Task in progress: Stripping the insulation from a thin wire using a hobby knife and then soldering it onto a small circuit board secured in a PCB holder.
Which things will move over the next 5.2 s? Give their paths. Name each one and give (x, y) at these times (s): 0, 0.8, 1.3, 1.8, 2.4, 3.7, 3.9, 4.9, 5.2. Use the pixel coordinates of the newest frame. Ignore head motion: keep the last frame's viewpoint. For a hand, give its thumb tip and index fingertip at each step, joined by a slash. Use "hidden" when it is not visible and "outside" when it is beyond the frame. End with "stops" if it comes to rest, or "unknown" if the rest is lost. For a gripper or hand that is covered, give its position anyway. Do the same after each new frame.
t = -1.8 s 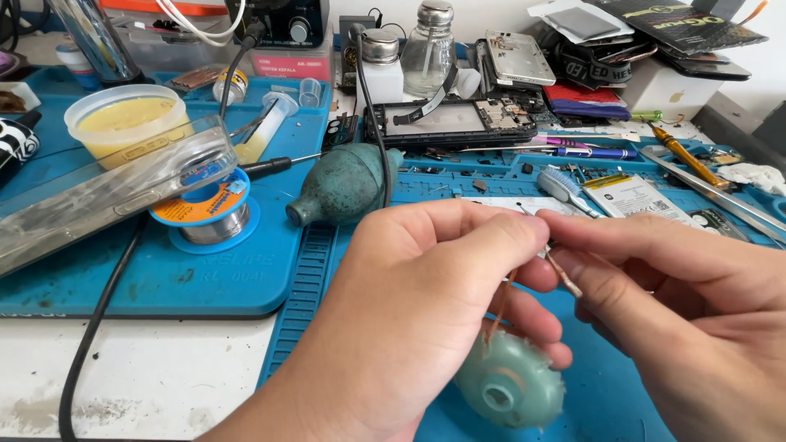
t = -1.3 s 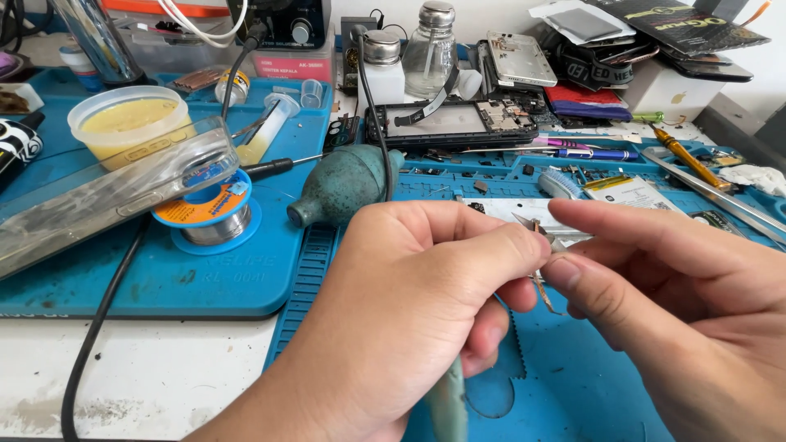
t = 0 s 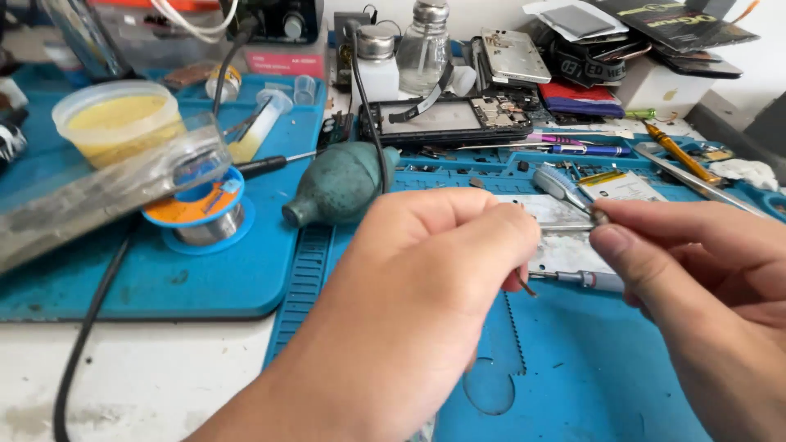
hobby knife with pale handle: hidden (686, 303) (740, 256) stops
left hand: (534, 231)/(498, 283) (599, 253)/(599, 304) (585, 251)/(571, 316) (557, 240)/(548, 300) (586, 291)/(609, 332) (457, 238)/(459, 263) (425, 227)/(431, 257) (377, 272)/(384, 291) (389, 264)/(384, 284)
right hand: (615, 226)/(610, 201) (582, 308)/(575, 282) unknown

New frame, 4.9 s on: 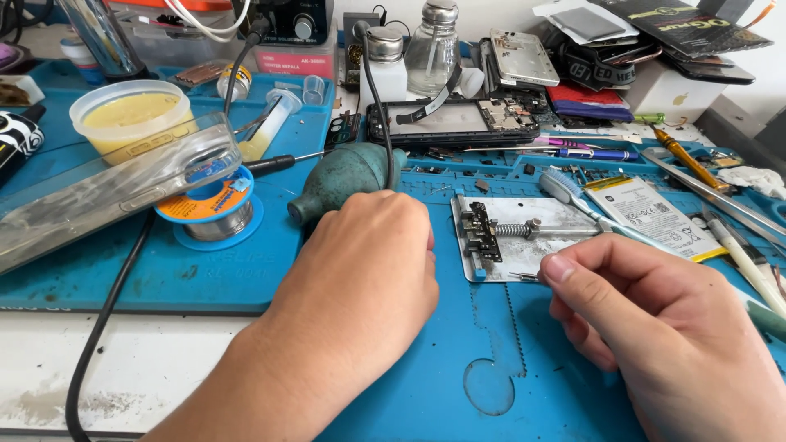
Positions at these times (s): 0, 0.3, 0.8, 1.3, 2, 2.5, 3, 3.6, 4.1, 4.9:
desoldering wick spool with copper braid: hidden hidden hidden (441, 417) (458, 415) (458, 410) (418, 395) (418, 411) (404, 375) (374, 354)
grey precision screwdriver: (528, 277) (528, 277) (528, 277) (528, 277) (528, 277) (528, 277) (528, 277) (528, 277) (528, 277) (568, 282)
tiny metal charging port: hidden hidden hidden (580, 283) (591, 258) (584, 260) (562, 270) (539, 280) hidden hidden
left hand: (382, 271)/(389, 289) (395, 263)/(389, 282) (426, 261)/(412, 261) (581, 256)/(579, 251) (579, 251)/(584, 245) (586, 266)/(574, 246) (549, 279)/(544, 287) (524, 271)/(539, 307) (506, 232)/(511, 254) (471, 235)/(470, 253)
right hand: (551, 264)/(542, 290) (548, 263)/(542, 291) (545, 267)/(541, 297) (603, 307)/(640, 255) (595, 277)/(598, 243) (583, 277)/(605, 250) (539, 293)/(542, 264) (538, 296)/(530, 265) (528, 286)/(522, 253) (585, 286)/(558, 276)

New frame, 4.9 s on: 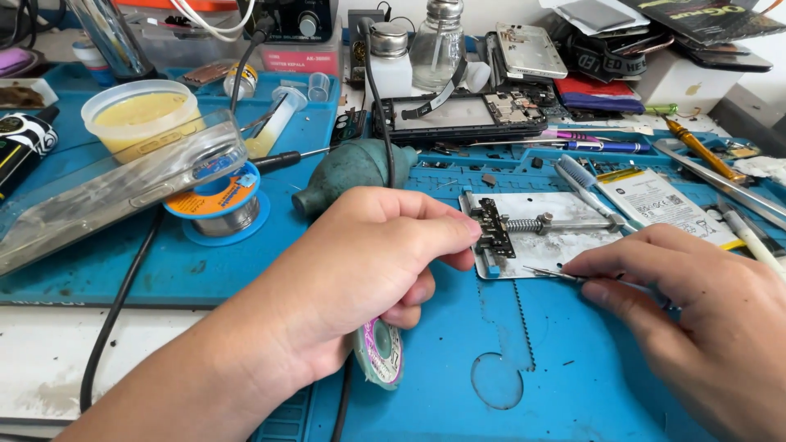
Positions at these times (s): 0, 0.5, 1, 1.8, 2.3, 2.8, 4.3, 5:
desoldering wick spool with copper braid: (379, 351) (392, 361) (402, 386) (397, 375) (399, 374) (401, 376) (390, 345) (395, 341)
grey precision screwdriver: (577, 279) (600, 288) (536, 292) hidden hidden (729, 275) hidden hidden
metal PCB holder with small circuit board: (543, 231) (543, 231) (543, 231) (543, 231) (543, 231) (543, 231) (528, 275) (527, 275)
left hand: (476, 231)/(476, 249) (487, 233)/(489, 259) (496, 254)/(497, 281) (490, 243)/(494, 268) (490, 242)/(493, 268) (488, 245)/(492, 268) (486, 249)/(459, 282) (484, 255)/(458, 274)
right hand: (595, 282)/(567, 272) (545, 283)/(539, 280) (547, 295)/(549, 289) unknown

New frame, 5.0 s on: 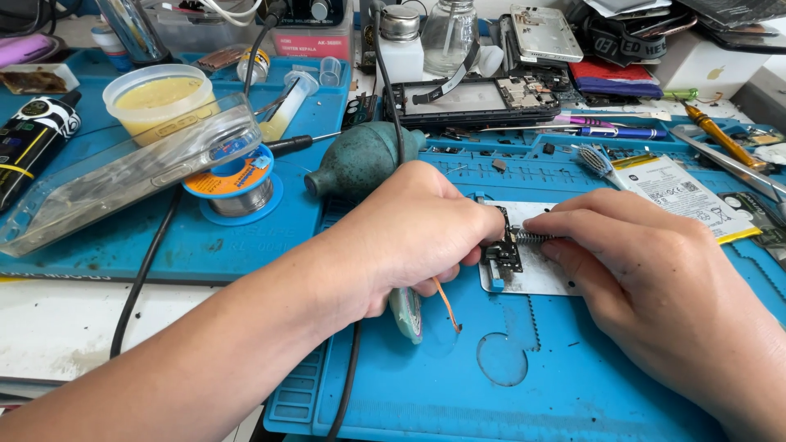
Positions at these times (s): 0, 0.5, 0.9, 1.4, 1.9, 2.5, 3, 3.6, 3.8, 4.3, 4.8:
desoldering wick spool with copper braid: (407, 313) (407, 312) (411, 306) (410, 308) (408, 305) (408, 306) (405, 301) (404, 298) (401, 297) (404, 300) (397, 298)
left hand: (496, 232)/(469, 249) (497, 230)/(472, 255) (495, 232)/(469, 191) (489, 236)/(465, 200) (480, 241)/(470, 208) (492, 224)/(478, 217) (494, 227)/(475, 212) (506, 238)/(481, 217) (486, 220)/(474, 205) (473, 227)/(481, 211) (463, 208)/(490, 219)
right hand: (558, 247)/(532, 227) (552, 248)/(531, 227) (549, 251)/(523, 227) (546, 256)/(513, 233) (579, 255)/(502, 235) (581, 241)/(528, 233) (572, 243)/(533, 228) (573, 244)/(534, 227) (573, 245)/(534, 228) (592, 266)/(509, 234) (603, 274)/(520, 238)

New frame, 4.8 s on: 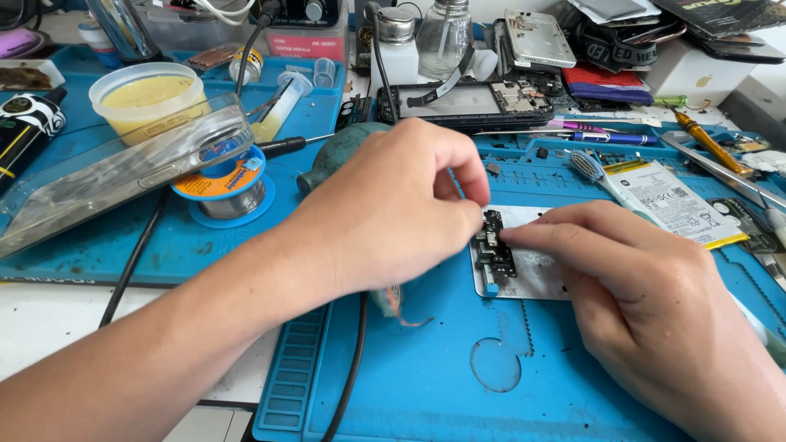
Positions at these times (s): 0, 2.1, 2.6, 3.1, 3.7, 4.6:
green rubber air blower: (344, 147) (344, 147) (344, 147) (344, 147) (344, 147) (369, 149)
left hand: (455, 210)/(482, 222) (449, 218)/(476, 216) (460, 229)/(486, 229) (437, 207)/(452, 170) (280, 197)/(300, 135) (339, 177)/(349, 106)

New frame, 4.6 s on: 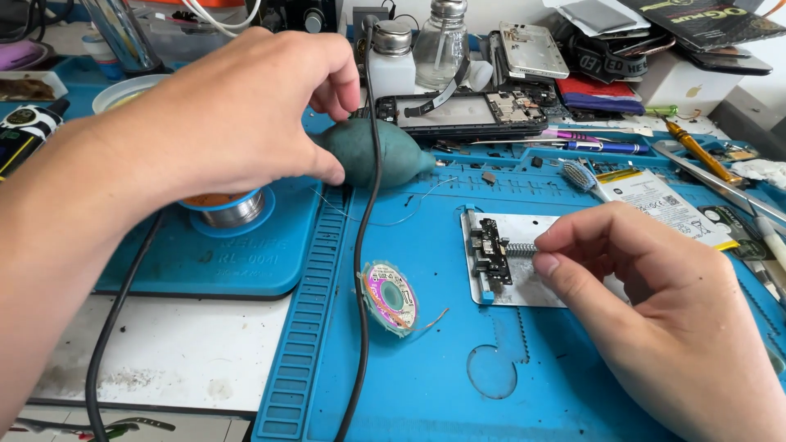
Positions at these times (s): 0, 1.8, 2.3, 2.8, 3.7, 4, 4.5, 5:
green rubber air blower: (366, 153) hidden hidden (352, 143) stops
soldering iron with dark grip: hidden hidden (683, 125) (666, 196) (656, 235) (659, 236) (656, 241) (696, 226)
thin strand of solder wire: (405, 211) hidden hidden hidden hidden hidden hidden (485, 221)
right hand: (546, 262)/(538, 255) (600, 127)/outside outside/(749, 114) (705, 255)/(735, 237) (648, 259)/(686, 234) (644, 261)/(687, 235) (638, 258)/(675, 241) (670, 239)/(686, 198)

